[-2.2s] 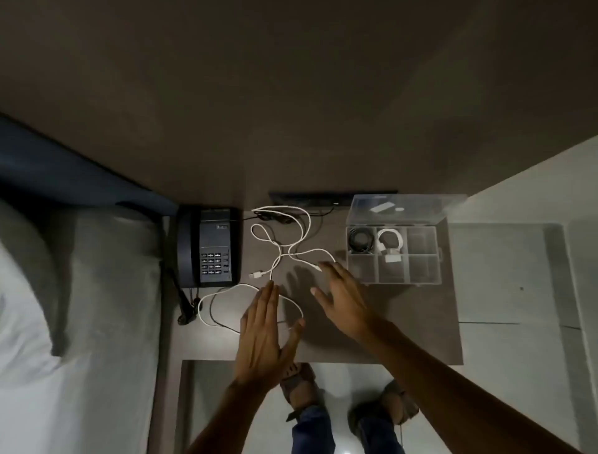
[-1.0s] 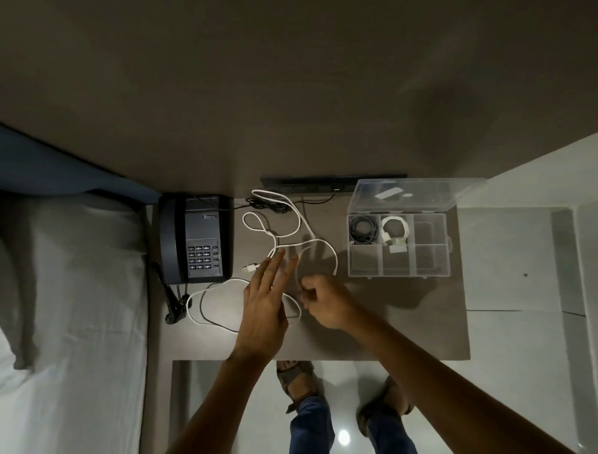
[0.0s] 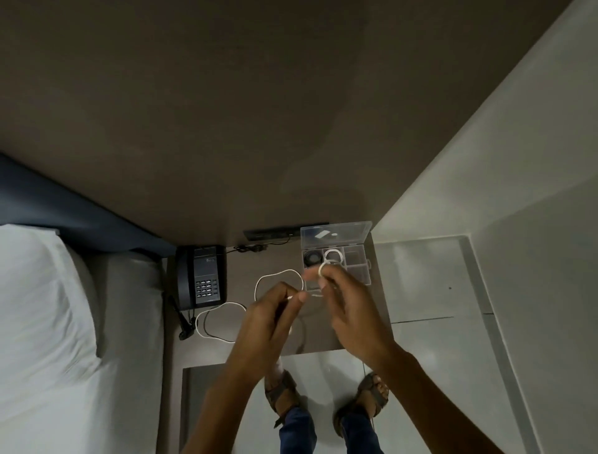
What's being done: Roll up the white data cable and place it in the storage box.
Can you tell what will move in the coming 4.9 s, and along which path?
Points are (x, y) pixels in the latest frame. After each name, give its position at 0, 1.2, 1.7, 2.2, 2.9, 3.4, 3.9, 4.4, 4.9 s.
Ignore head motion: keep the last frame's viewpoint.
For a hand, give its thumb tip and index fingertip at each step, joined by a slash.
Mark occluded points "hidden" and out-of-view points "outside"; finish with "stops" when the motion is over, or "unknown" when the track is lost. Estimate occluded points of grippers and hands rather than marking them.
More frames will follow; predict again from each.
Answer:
white data cable: (315, 286) (312, 369) (369, 330) outside (437, 350) (407, 346) (343, 433) (410, 360) (367, 411)
left hand: (304, 296)/(305, 309) (311, 305)/(294, 337) (339, 352)/(323, 388) (345, 338)/(290, 375) (347, 377)/(337, 384) (313, 334)/(304, 355) (340, 329)/(322, 338) (367, 397)/(384, 403) (337, 361)/(348, 366)
right hand: (323, 282)/(311, 277) (323, 362)/(294, 393) (370, 315)/(343, 294) (364, 417)/outside (475, 318)/(431, 272) (392, 351)/(389, 350) (367, 425)/outside (428, 325)/(389, 295) (378, 374)/(338, 392)

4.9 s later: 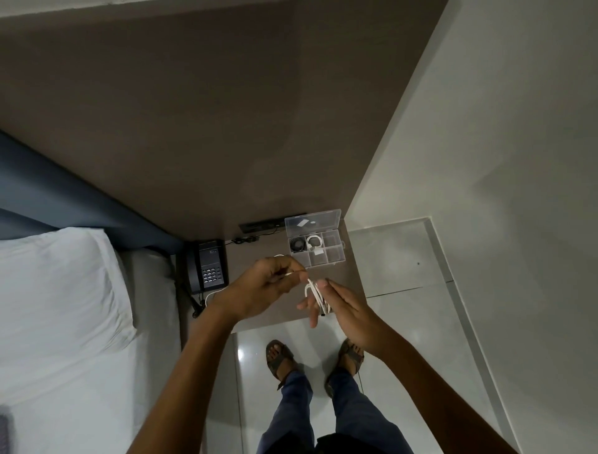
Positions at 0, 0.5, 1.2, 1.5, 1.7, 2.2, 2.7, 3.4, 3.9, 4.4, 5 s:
white data cable: (316, 296) (318, 282) (310, 285) (321, 270) (331, 259) (332, 242) stops
left hand: (300, 275)/(307, 278) (302, 279)/(316, 270) (297, 283)/(306, 280) (312, 264)/(317, 264) (325, 251)/(329, 252) (327, 237)/(328, 242) (328, 233)/(327, 234) (326, 236)/(323, 241) (329, 240)/(325, 241) (327, 241)/(325, 242) (331, 238)/(327, 236)
right hand: (325, 283)/(305, 298) (333, 263)/(323, 278) (319, 269)/(309, 278) (329, 252)/(330, 264) (342, 254)/(341, 250) (341, 236)/(342, 237) (341, 235)/(340, 238) (337, 233)/(337, 236) (336, 236)/(337, 238) stops

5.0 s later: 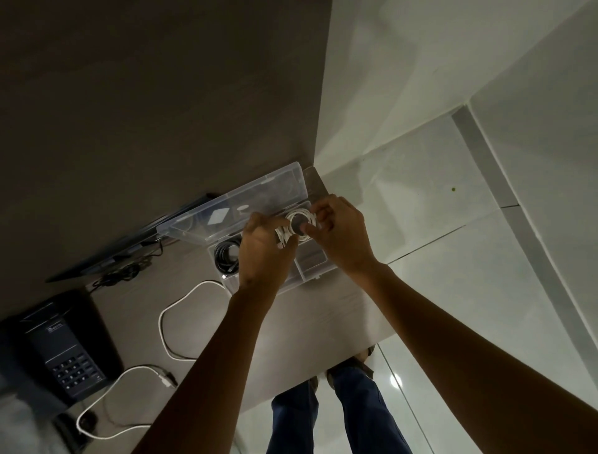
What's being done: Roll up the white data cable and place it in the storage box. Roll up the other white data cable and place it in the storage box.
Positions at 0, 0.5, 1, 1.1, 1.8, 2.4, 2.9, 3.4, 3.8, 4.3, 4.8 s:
white data cable: (164, 356) (164, 356) (164, 356) (164, 356) (181, 351) (189, 344) (174, 399) outside outside hidden hidden
left hand: (294, 227)/(285, 222) (288, 241)/(282, 235) (214, 328)/(213, 329) (199, 347)/(199, 347) (178, 389)/(178, 387) (159, 378)/(157, 376) (138, 405)/(150, 364) outside unknown
right hand: (302, 220)/(316, 212) (307, 229)/(320, 220) (254, 316)/(257, 306) (237, 349)/(235, 333) (213, 319)/(219, 341) (224, 338)/(223, 360) outside outside unknown

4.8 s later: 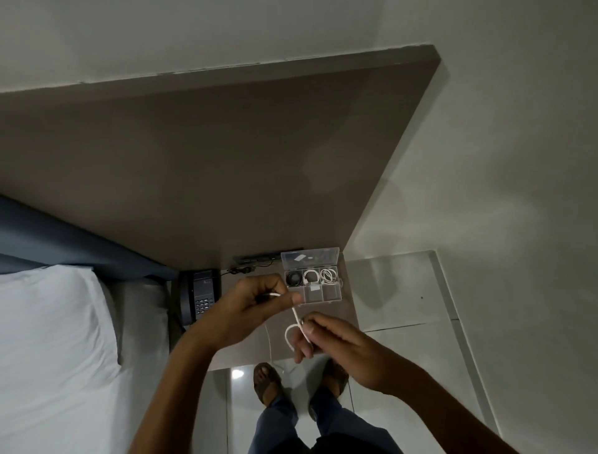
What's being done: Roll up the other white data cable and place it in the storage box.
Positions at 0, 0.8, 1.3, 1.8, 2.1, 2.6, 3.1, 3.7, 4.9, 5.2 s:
white data cable: (297, 324) (275, 308) (303, 261) (265, 334) (298, 282) (265, 343) (304, 286) (265, 309) (266, 356) (316, 324)
left hand: (296, 295)/(286, 308) (278, 277)/(256, 298) (288, 293)/(282, 321) (271, 289)/(266, 312) (286, 305)/(289, 327) (277, 290)/(271, 306) (265, 310)/(287, 313) (263, 333)/(275, 339) (265, 341)/(275, 331) (309, 318)/(312, 312)
right hand: (305, 326)/(293, 346) (291, 305)/(278, 323) (319, 253)/(300, 240) (277, 314)/(255, 322) (319, 272)/(295, 254) (279, 310)/(255, 321) (327, 270)/(305, 266) (273, 314)/(266, 323) (279, 333)/(268, 347) (312, 324)/(310, 323)

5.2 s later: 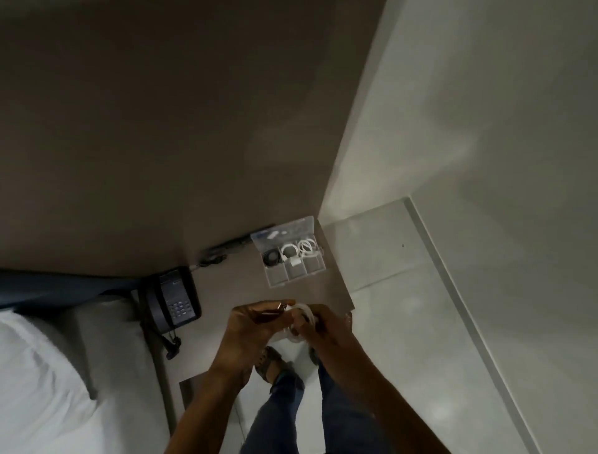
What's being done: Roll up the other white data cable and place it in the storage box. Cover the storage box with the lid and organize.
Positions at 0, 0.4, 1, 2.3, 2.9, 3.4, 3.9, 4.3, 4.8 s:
white data cable: (301, 319) (337, 254) (320, 255) (317, 250) stops
left hand: (292, 313)/(294, 303) (322, 273)/(319, 269) (313, 260)/(309, 260) (307, 261)/(304, 247) (309, 260)/(303, 246) (306, 255)/(301, 242) (287, 236)/(283, 226) (295, 256)/(295, 251) (295, 275)/(296, 265)
right hand: (297, 318)/(294, 316) (326, 267)/(325, 263) (316, 260)/(318, 259) (311, 245)/(314, 246) (314, 251)/(316, 243) (311, 261)/(309, 248) (311, 262)/(308, 249) (313, 250)/(326, 243) (327, 260)/(329, 255)

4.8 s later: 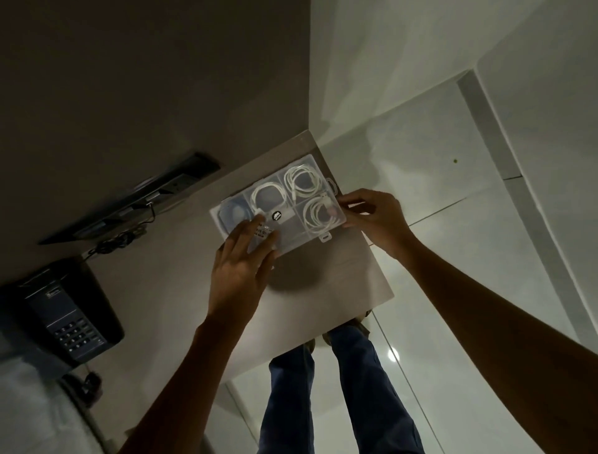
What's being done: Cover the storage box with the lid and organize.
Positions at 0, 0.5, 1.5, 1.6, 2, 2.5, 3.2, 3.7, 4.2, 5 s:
clear plastic storage box with hinged lid: (278, 210) (276, 210) (273, 207) (273, 208) (275, 210) (271, 205) (269, 203) stops
left hand: (272, 255)/(273, 232) (273, 261)/(273, 234) (269, 261)/(268, 230) (263, 264)/(269, 232) (268, 264)/(270, 236) (260, 254)/(254, 220) (254, 252)/(249, 226) (260, 255)/(254, 222) (242, 263)/(220, 227) (236, 230)/(231, 196)
right hand: (335, 213)/(338, 203) (333, 225)/(336, 185) (321, 232)/(324, 193) (319, 232)/(324, 194) (319, 232)/(324, 196) (268, 243)/(276, 198) (274, 240)/(273, 203) (273, 244)/(269, 204) (262, 246)/(263, 208) (246, 249)/(255, 207)

